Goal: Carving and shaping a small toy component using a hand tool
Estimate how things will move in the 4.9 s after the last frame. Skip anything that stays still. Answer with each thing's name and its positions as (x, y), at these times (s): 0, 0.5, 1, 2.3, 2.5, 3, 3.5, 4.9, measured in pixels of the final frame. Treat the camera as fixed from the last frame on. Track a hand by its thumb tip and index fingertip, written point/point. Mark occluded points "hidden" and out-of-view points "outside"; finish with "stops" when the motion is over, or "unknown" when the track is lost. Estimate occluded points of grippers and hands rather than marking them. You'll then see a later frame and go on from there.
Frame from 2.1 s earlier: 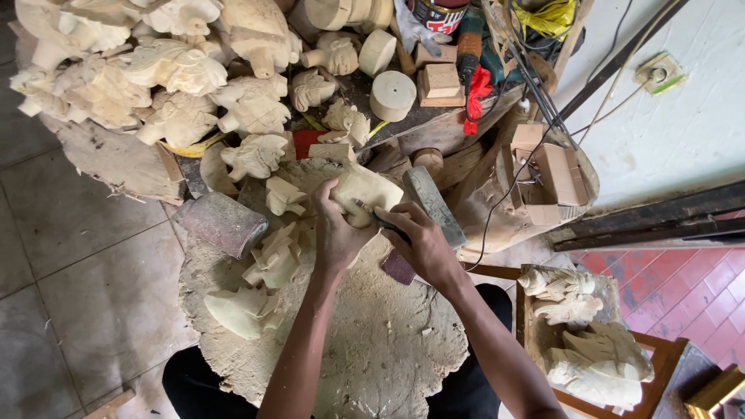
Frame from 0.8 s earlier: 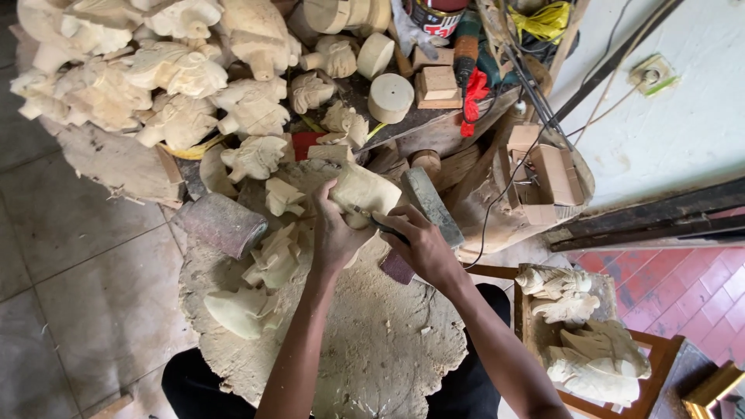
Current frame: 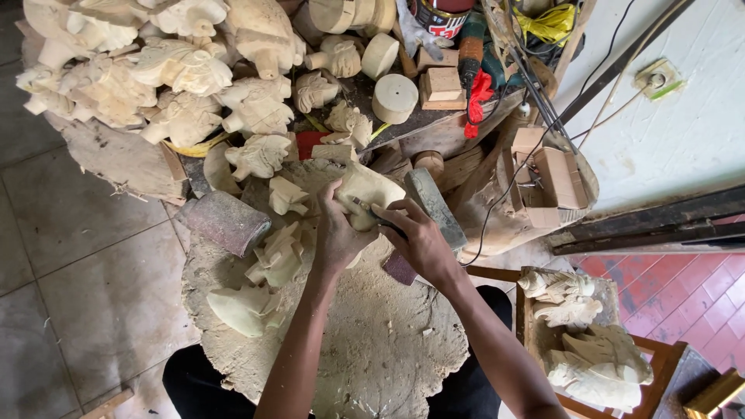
black corded rotary carving tool: (388, 223) (386, 223) (393, 219) (396, 222) (396, 223) (402, 217) (404, 207) (395, 217)
right hand: (381, 228)/(376, 214) (377, 227)/(374, 214) (384, 222)/(380, 209) (384, 225)/(382, 209) (384, 227)/(383, 211) (391, 222)/(388, 205) (393, 209)/(391, 194) (382, 220)/(378, 205)

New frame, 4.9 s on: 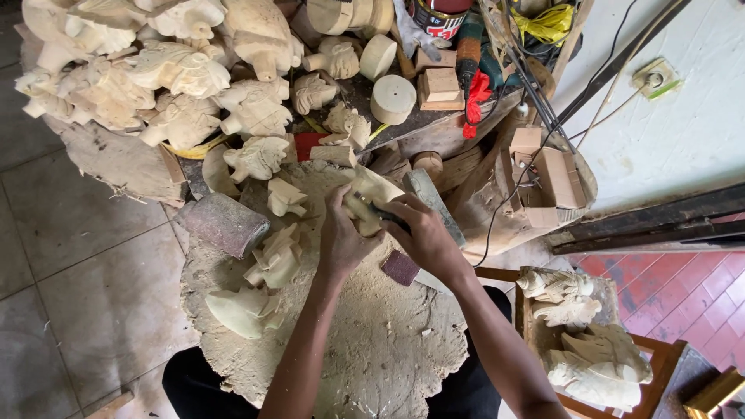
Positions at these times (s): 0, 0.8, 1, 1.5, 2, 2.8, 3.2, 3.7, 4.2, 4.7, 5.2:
black corded rotary carving tool: (393, 219) (393, 217) (394, 218) (394, 213) (393, 216) (399, 225) (399, 232) (407, 220) stops
left hand: (385, 234)/(349, 186) (387, 226)/(347, 186) (388, 230)/(348, 185) (389, 231)/(349, 187) (389, 232)/(347, 186) (388, 226)/(345, 184) (384, 231)/(343, 185) (385, 227)/(338, 187) (375, 224)/(326, 181) (383, 223)/(332, 179) (386, 221)/(332, 178)
right hand: (380, 222)/(376, 207) (386, 221)/(379, 205) (383, 223)/(377, 207) (384, 216)/(379, 201) (380, 222)/(378, 206) (386, 228)/(383, 212) (387, 235)/(383, 220) (398, 224)/(395, 209) (398, 221)/(395, 201) stops

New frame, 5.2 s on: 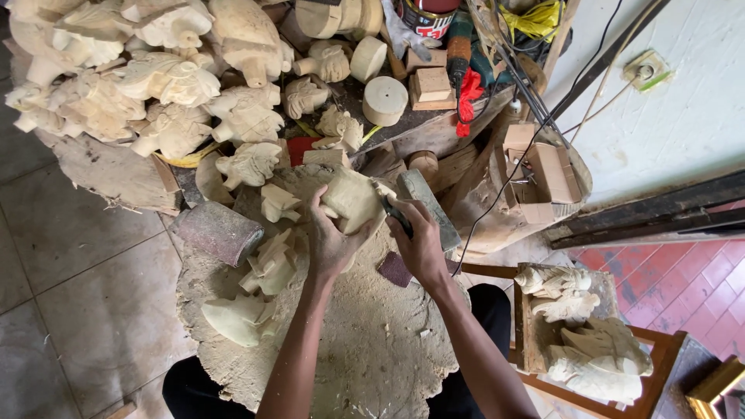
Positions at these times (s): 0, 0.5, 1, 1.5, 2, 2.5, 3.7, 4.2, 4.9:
left hand: (379, 223)/(323, 182) (368, 223)/(316, 185) (367, 221)/(315, 182) (368, 221)/(316, 180) (370, 226)/(352, 155) (390, 204)/(337, 157) (372, 207)/(342, 185) (370, 215)/(344, 209) (341, 198)/(334, 201)
right hand: (389, 219)/(391, 203) (392, 214)/(394, 196) (394, 215)/(396, 197) (392, 215)/(394, 194) (397, 218)/(397, 194) (397, 223)/(400, 193) (399, 224)/(396, 193) (390, 232)/(386, 212) (387, 232)/(382, 215)

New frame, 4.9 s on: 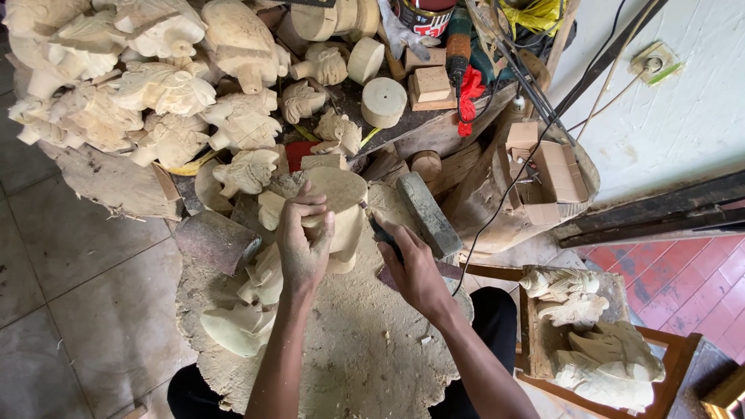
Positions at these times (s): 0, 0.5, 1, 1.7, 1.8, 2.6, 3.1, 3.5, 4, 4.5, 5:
pale wooden toy piece with peg: (339, 209) (340, 210) (339, 208) (339, 209) (340, 208) (348, 208) (348, 208) (350, 206) (356, 206) (362, 209) (359, 200)
black corded rotary carving tool: (387, 239) (387, 236) (384, 237) (385, 232) (380, 239) (382, 235) (382, 234) (378, 235) (388, 226) (405, 194) (404, 194)
left hand: (331, 210)/(324, 212) (335, 210)/(325, 211) (332, 206)/(325, 209) (333, 205)/(324, 207) (333, 204)/(325, 207) (327, 194)/(338, 199) (321, 189)/(335, 190) (323, 183)/(336, 185) (336, 168)/(345, 173) (355, 170)/(360, 172) (378, 231)/(323, 173)
right hand: (379, 243)/(374, 225) (381, 242)/(376, 221) (376, 244)/(369, 228) (381, 238)/(374, 221) (371, 248)/(367, 230) (376, 242)/(372, 224) (373, 234)/(369, 221) (370, 239)/(363, 227) (380, 232)/(377, 220) (404, 190)/(396, 181) (402, 192)/(397, 182)

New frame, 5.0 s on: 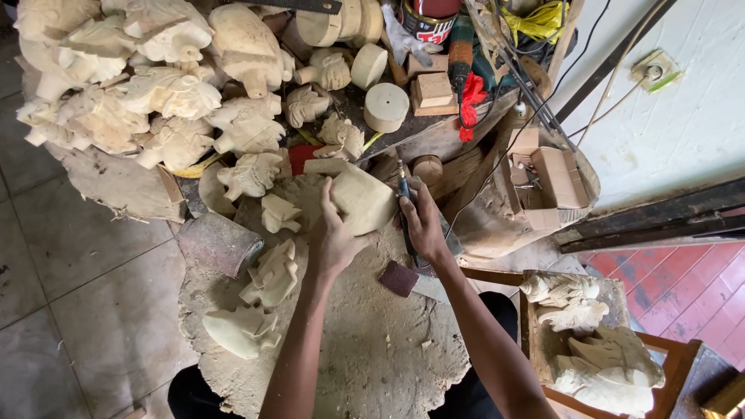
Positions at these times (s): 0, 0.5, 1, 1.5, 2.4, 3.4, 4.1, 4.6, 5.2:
pale wooden toy piece with peg: (361, 204) (358, 216) (361, 220) (360, 218) (362, 213) (359, 215) (361, 215) (359, 217) (369, 219)
black corded rotary carving tool: (405, 198) (417, 208) (403, 210) (393, 216) (387, 245) (385, 221) (405, 236) (408, 230) (428, 210)
left hand: (379, 234)/(325, 176) (368, 250)/(323, 176) (362, 241)/(331, 187) (374, 245)/(337, 186) (374, 252)/(341, 184) (366, 251)/(340, 186) (369, 252)/(339, 182) (353, 257)/(332, 193) (365, 222)/(358, 221)
right hand: (403, 196)/(399, 186) (414, 213)/(408, 196) (402, 214)/(398, 200) (388, 223)/(385, 205) (380, 251)/(373, 232) (378, 228)/(375, 217) (394, 243)/(392, 222) (400, 236)/(398, 214) (420, 217)/(422, 190)

